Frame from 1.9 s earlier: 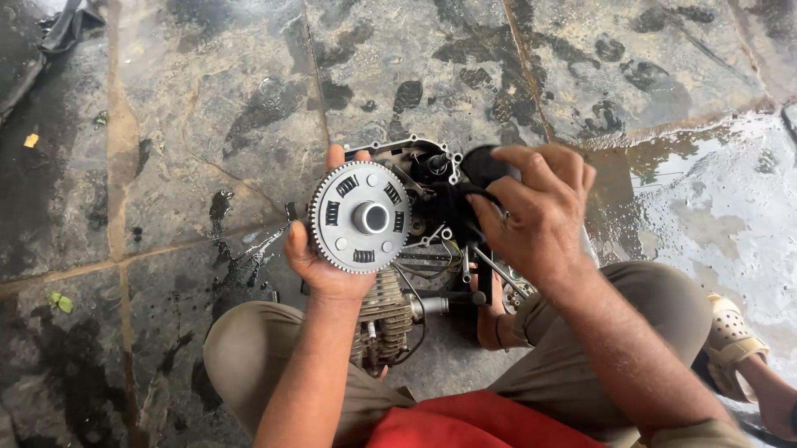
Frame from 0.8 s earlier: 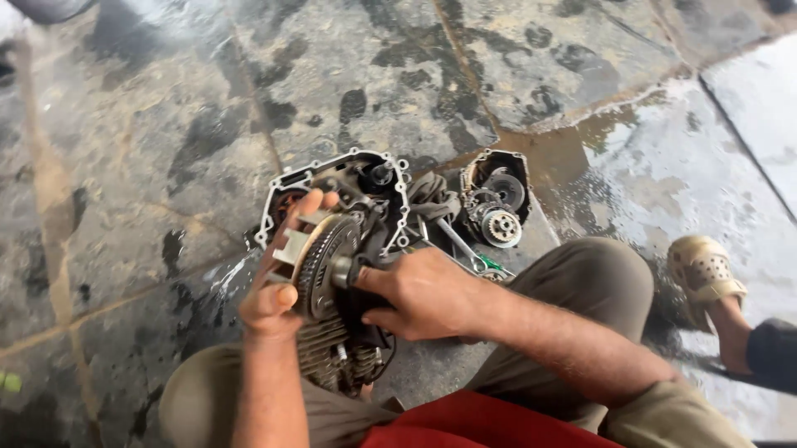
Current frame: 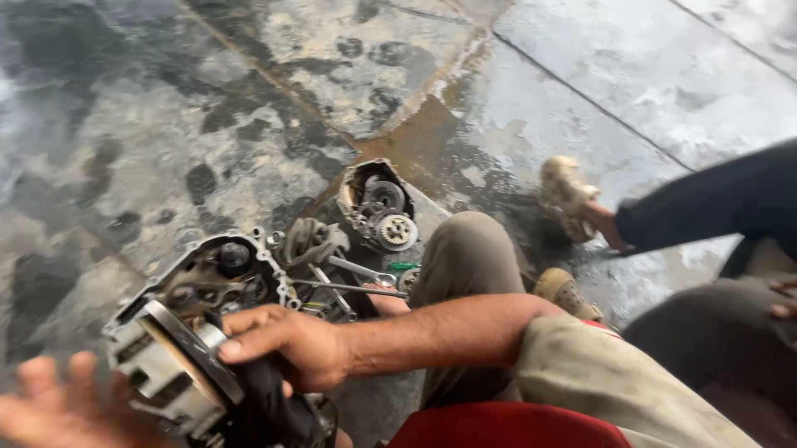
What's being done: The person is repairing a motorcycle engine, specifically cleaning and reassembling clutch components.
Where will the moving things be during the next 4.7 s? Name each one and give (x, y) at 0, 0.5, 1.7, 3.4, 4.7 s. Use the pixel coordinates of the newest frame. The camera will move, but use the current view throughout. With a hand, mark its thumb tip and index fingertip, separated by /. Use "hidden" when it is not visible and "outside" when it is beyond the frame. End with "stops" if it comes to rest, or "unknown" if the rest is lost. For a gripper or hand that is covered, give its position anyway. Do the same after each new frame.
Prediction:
metal clutch basket with ring gear: (177, 371) (196, 359) (267, 339) (229, 320) (248, 319)
black cleaning cloth: (271, 401) (262, 355) (322, 414) hidden (296, 348)
left hand: (44, 410)/(62, 369) (159, 430)/(172, 333) (308, 431)/(165, 339) unknown
right hand: (233, 357)/(211, 361) (249, 401)/(216, 360) (300, 278)/(256, 312) (241, 290)/(230, 300) (254, 284)/(247, 303)

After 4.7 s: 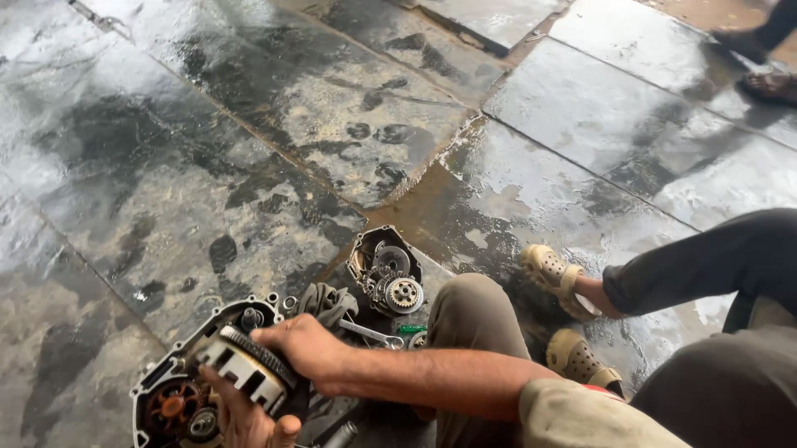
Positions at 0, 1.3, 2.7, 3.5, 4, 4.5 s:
metal clutch basket with ring gear: (249, 371) (251, 344) (257, 355) (315, 270) (280, 324) (257, 389)
black cleaning cloth: (294, 401) (299, 384) (308, 409) (313, 358) (263, 407) (272, 350)
right hand: (257, 336)/(249, 354) (265, 308)/(255, 329) (265, 313)/(258, 333) (336, 251)/(308, 259) (302, 287)/(274, 306) (268, 359)/(279, 370)

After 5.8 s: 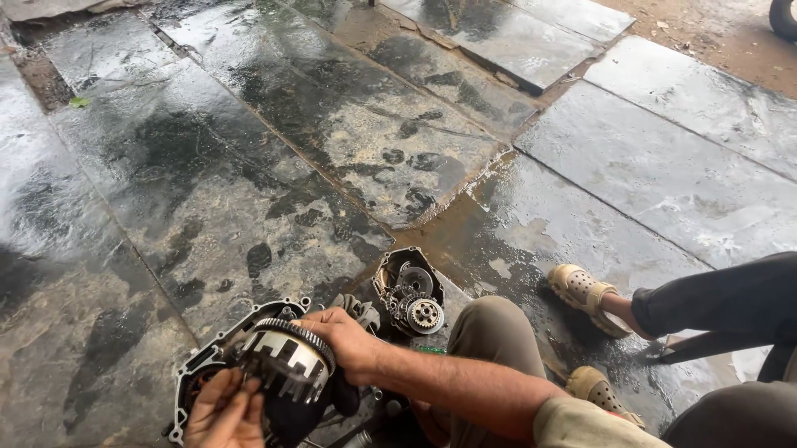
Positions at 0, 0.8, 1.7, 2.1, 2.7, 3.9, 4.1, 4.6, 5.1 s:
metal clutch basket with ring gear: (286, 360) (328, 295) (271, 370) (280, 359) (279, 393) (282, 378) (287, 387) (281, 381) (279, 373)
black cleaning cloth: (299, 411) (307, 397) (311, 402) (317, 400) (303, 420) (275, 402) (282, 412) (319, 413) (294, 413)
left hand: (233, 396)/(223, 374) outside/(265, 423) (243, 369)/(239, 354) unknown
right hand: (293, 323)/(291, 343) (350, 265)/(329, 285) (289, 328)/(280, 343) (289, 322)/(283, 338) (286, 355)/(279, 371) (287, 341)/(280, 359) (290, 354)/(282, 370) (288, 344)/(289, 364) (291, 332)/(287, 349)

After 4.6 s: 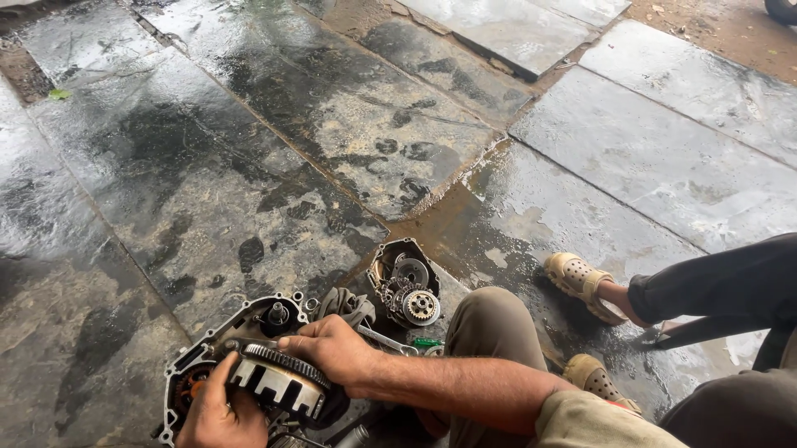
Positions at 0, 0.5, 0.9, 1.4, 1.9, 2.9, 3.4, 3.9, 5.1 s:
metal clutch basket with ring gear: (278, 380) (276, 371) (273, 382) (287, 375) (278, 361) (276, 365) (248, 344) (253, 348) (275, 378)
black cleaning cloth: (318, 411) (292, 412) (298, 416) (309, 409) (288, 405) (303, 405) (275, 394) (269, 397) (281, 411)
left hand: (232, 383)/(223, 349) (235, 384)/(212, 349) (237, 389)/(241, 358) (245, 382)/(212, 351) (258, 398)/(265, 382) (277, 413)/(280, 392) (253, 378)/(226, 357) (267, 401)/(249, 390) (281, 383)/(277, 365)
right hand: (284, 342)/(286, 362) (286, 330)/(282, 347) (279, 342)/(275, 360) (290, 337)/(283, 355) (291, 335)/(277, 349) (288, 336)/(279, 351) (267, 322)/(265, 335) (275, 313)/(263, 329) (286, 344)/(302, 362)

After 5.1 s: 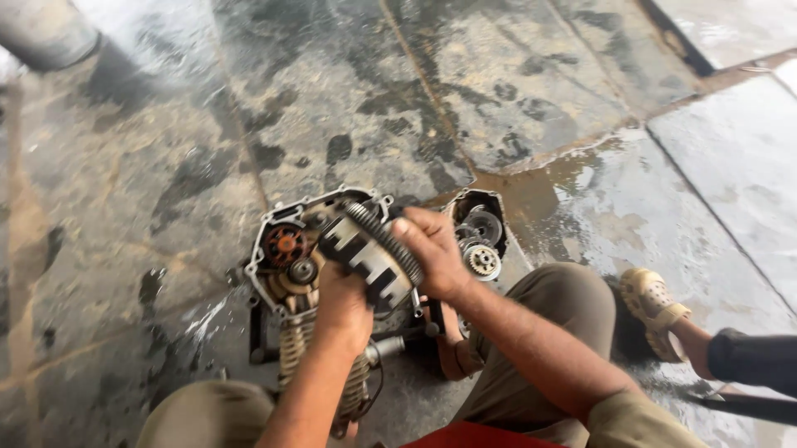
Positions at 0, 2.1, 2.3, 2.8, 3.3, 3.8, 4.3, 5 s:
metal clutch basket with ring gear: (371, 254) (372, 266) (360, 278) (397, 261) (420, 218) (376, 260) (532, 141) (386, 259)
black cleaning cloth: (367, 284) (409, 307) (395, 312) (372, 275) (396, 276) (393, 219) (484, 228) (409, 329)
right hand: (396, 227)/(401, 250) (386, 236)/(389, 258) (378, 254)/(397, 274) (418, 225)/(410, 242) (451, 201)/(425, 200) (405, 235)/(419, 252) (572, 156)/(523, 137) (414, 220)/(378, 225)

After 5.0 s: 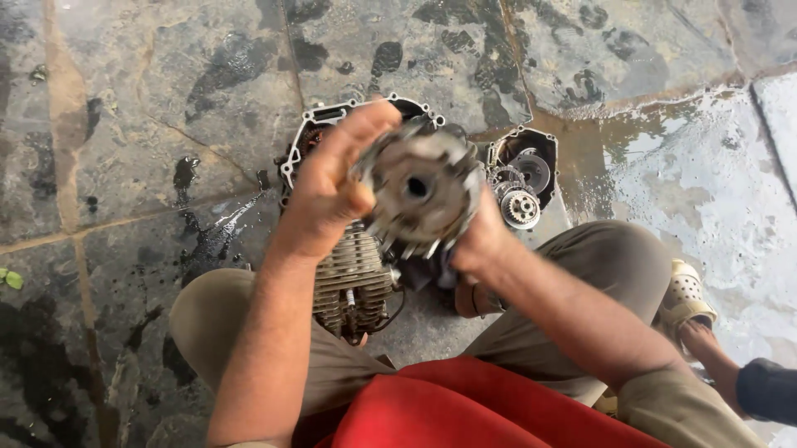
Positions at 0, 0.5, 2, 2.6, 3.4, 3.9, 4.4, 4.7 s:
metal clutch basket with ring gear: (417, 187) (247, 176) (168, 171) (177, 170) (186, 169) (238, 181) (298, 193) (390, 211)
black cleaning cloth: (430, 268) (405, 199) (372, 101) (375, 125) (428, 155) (526, 126) (632, 150) (636, 150)
left hand: (357, 197)/(369, 106) (195, 174)/(214, 147) (97, 184)/(125, 164) (105, 184)/(132, 164) (114, 182)/(138, 158) (179, 174)/(177, 152) (251, 175)/(252, 154) (364, 187)/(361, 164)
right hand: (457, 147)/(414, 148) (416, 139)/(423, 159) (415, 87)/(395, 60) (378, 95)/(369, 87) (459, 154)/(446, 136) (555, 107)/(546, 100) (690, 109)/(668, 121) (664, 120)/(660, 125)

